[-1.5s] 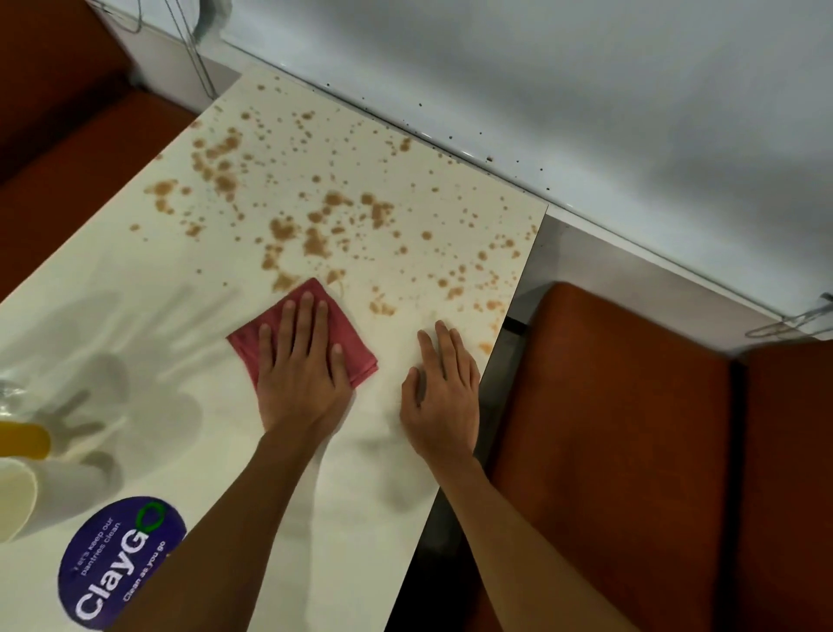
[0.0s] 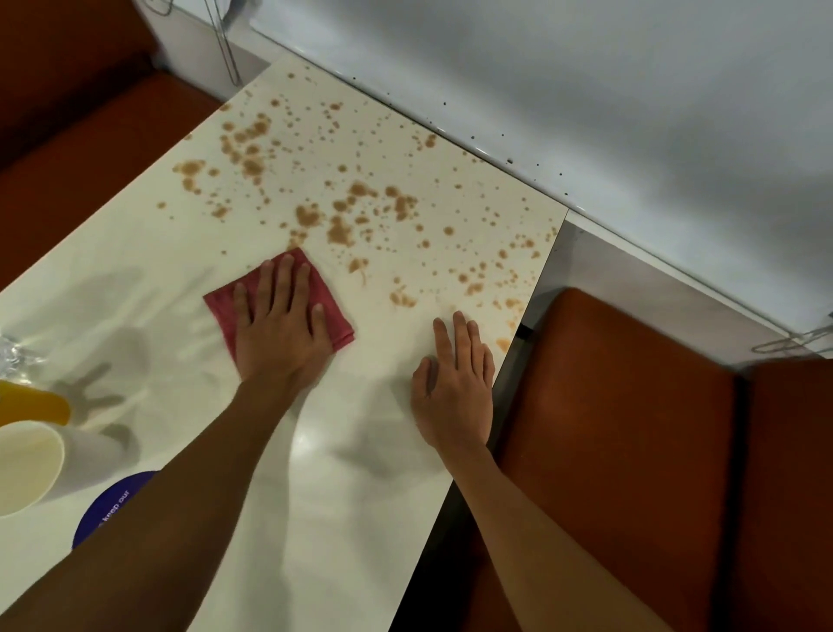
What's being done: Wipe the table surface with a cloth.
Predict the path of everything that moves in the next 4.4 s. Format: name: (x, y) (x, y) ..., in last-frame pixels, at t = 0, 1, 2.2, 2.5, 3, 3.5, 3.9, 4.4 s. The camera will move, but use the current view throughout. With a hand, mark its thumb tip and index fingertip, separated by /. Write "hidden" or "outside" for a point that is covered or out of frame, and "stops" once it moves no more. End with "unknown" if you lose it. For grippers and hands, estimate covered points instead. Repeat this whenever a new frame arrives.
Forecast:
pink folded cloth: (279, 314) (305, 351) (305, 338) (335, 326) (315, 341) (302, 316) (304, 307) (329, 295)
left hand: (315, 306)/(294, 266) (340, 353)/(329, 303) (338, 339)/(329, 292) (367, 322)/(356, 279) (348, 341)/(341, 295) (332, 310)/(319, 268) (336, 299)/(320, 257) (365, 288)/(350, 247)

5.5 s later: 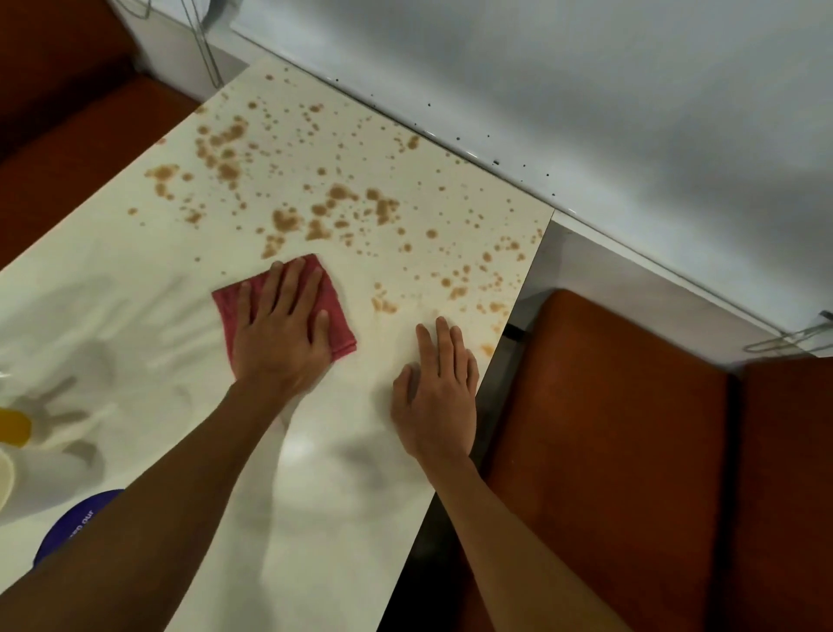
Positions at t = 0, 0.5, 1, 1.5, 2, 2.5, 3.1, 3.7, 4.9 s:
pink folded cloth: (284, 319) (314, 303) (339, 318) (314, 359) (307, 331) (337, 307) (335, 342) (328, 328) (324, 363)
left hand: (320, 312)/(307, 268) (352, 296)/(342, 253) (370, 316)/(365, 273) (348, 363)/(351, 316) (344, 330)/(339, 283) (375, 306)/(368, 260) (370, 349)/(371, 302) (362, 326)/(358, 280) (365, 352)/(347, 303)
right hand: (414, 365)/(430, 326) (414, 367)/(430, 327) (415, 367)/(431, 329) (416, 368)/(431, 328) (413, 363)/(433, 329) (416, 363)/(434, 330) (418, 363)/(434, 332) (416, 366)/(433, 334) (438, 403)/(450, 364)

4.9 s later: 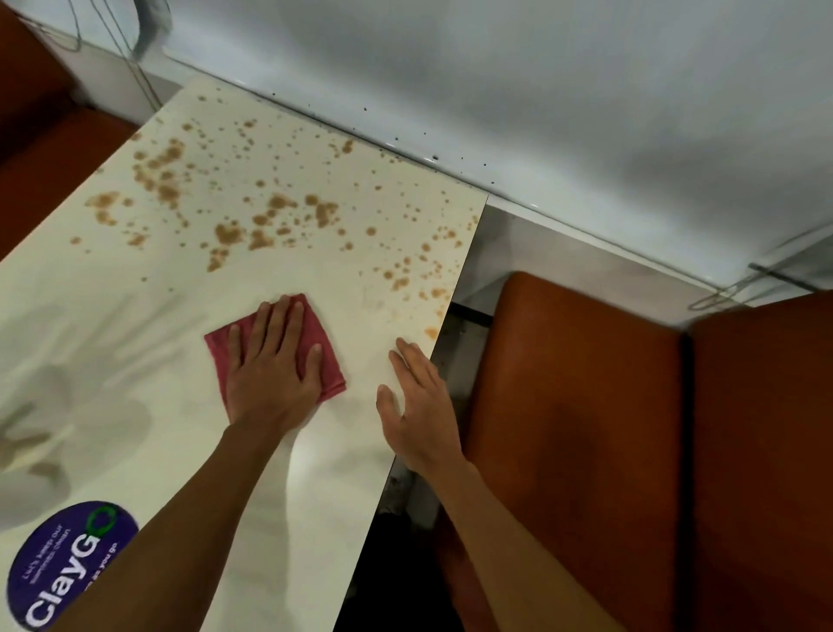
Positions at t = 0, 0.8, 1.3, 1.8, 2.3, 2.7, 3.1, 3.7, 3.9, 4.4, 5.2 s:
pink folded cloth: (275, 361) (315, 309) (319, 312) (323, 316) (335, 306) (331, 309) (337, 320) (349, 306) (336, 321) (325, 317) (319, 325)
left hand: (313, 346)/(292, 303) (350, 301)/(335, 260) (354, 305)/(341, 265) (356, 312)/(347, 269) (372, 300)/(354, 258) (367, 305)/(355, 263) (373, 319)/(361, 275) (386, 306)/(374, 264) (369, 328)/(364, 282) (356, 319)/(352, 276) (353, 325)/(350, 283)
right hand: (383, 385)/(394, 348) (391, 361)/(395, 339) (422, 337)/(429, 311) (446, 281)/(464, 261) (437, 291)/(461, 257) (443, 291)/(461, 257) (453, 275)/(465, 255) (468, 261)/(473, 244) (468, 255)/(475, 234) (464, 257)/(472, 237) (463, 259)/(468, 241)

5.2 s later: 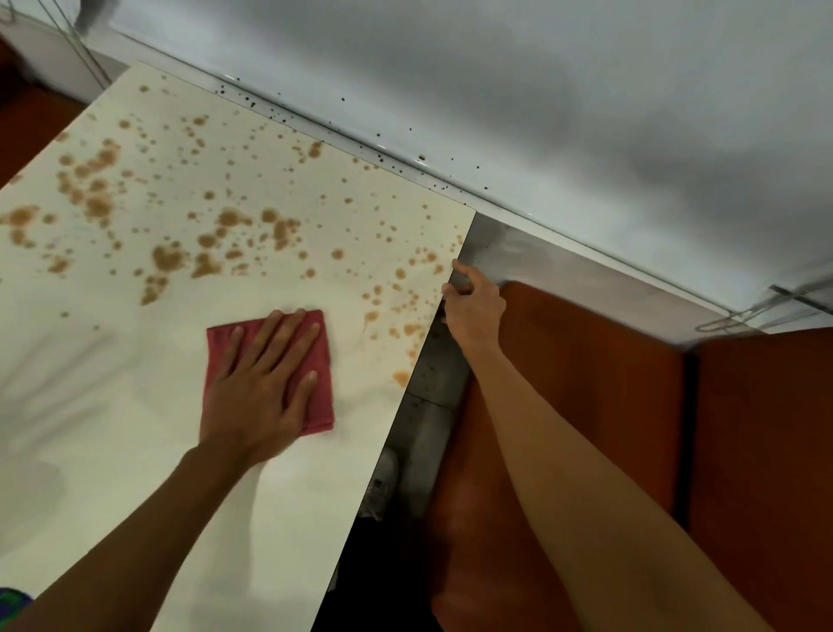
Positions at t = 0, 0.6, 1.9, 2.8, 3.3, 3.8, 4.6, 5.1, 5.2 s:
pink folded cloth: (268, 375) (323, 370) (347, 425) (359, 416) (347, 428) (348, 404) (358, 408) (377, 367) (368, 381)
left hand: (308, 374)/(308, 323) (362, 370)/(359, 320) (384, 434)/(391, 381) (406, 421)/(407, 369) (247, 371)/(253, 346) (249, 342)/(257, 313) (264, 339)/(260, 307) stops
right hand: (445, 287)/(452, 265) (447, 288)/(453, 264) (453, 289)/(459, 265) (446, 291)/(457, 264) (346, 388)/(361, 354) (303, 382)/(337, 337) (338, 375)/(406, 352) (358, 336)/(425, 322) (345, 354)/(413, 336)

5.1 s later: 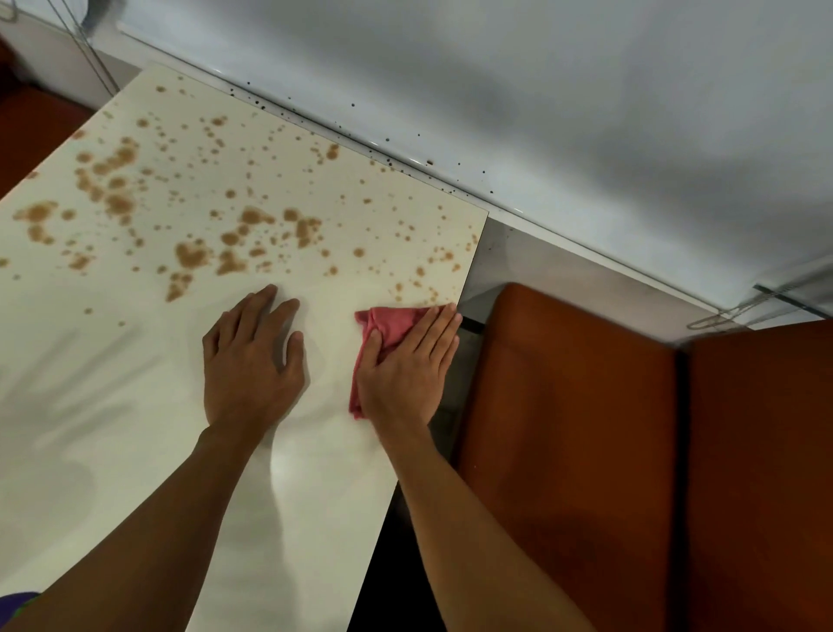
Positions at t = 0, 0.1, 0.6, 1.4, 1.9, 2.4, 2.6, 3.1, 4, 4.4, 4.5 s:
pink folded cloth: (401, 361) (394, 374) (386, 392) (411, 348) (396, 353) (391, 374) (405, 344) (391, 345) (392, 355) (390, 353) (412, 342)
right hand: (382, 331)/(447, 316) (371, 348)/(436, 330) (362, 364)/(427, 343) (384, 326)/(442, 297) (353, 321)/(415, 295) (351, 356)/(395, 311) (374, 313)/(424, 284) (350, 318)/(391, 279) (348, 346)/(368, 294) (343, 343)/(364, 291) (377, 324)/(406, 278)

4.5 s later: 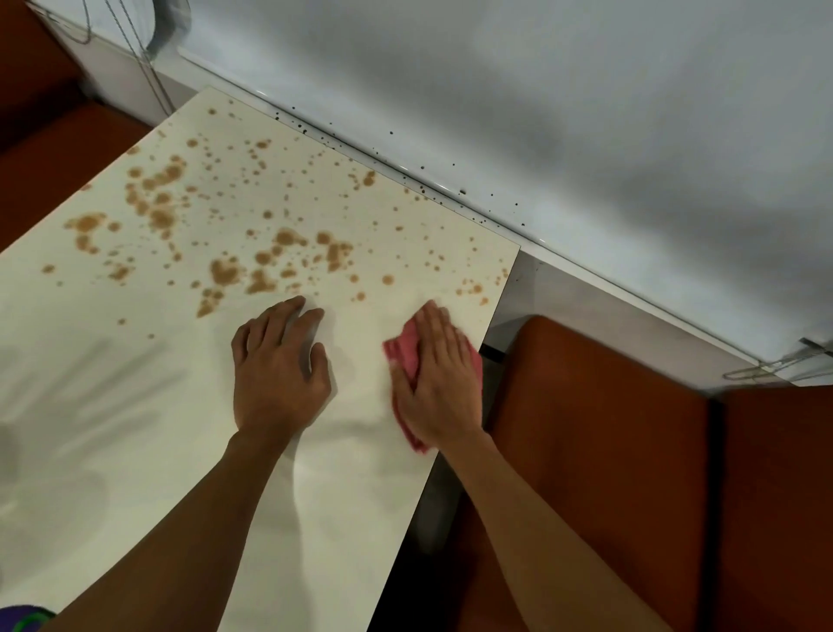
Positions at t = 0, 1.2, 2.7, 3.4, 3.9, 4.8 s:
pink folded cloth: (433, 375) (411, 380) (452, 346) (464, 345) (463, 322) (463, 313)
left hand: (315, 348)/(313, 313) (292, 355)/(301, 316) (365, 322)/(371, 288) (368, 319)/(374, 287) (365, 319)/(374, 287) (360, 320)/(372, 288)
right hand: (400, 354)/(433, 309) (366, 372)/(381, 317) (439, 310)/(486, 295) (449, 308)/(493, 289) (444, 290)/(485, 268) (443, 279)/(484, 261)

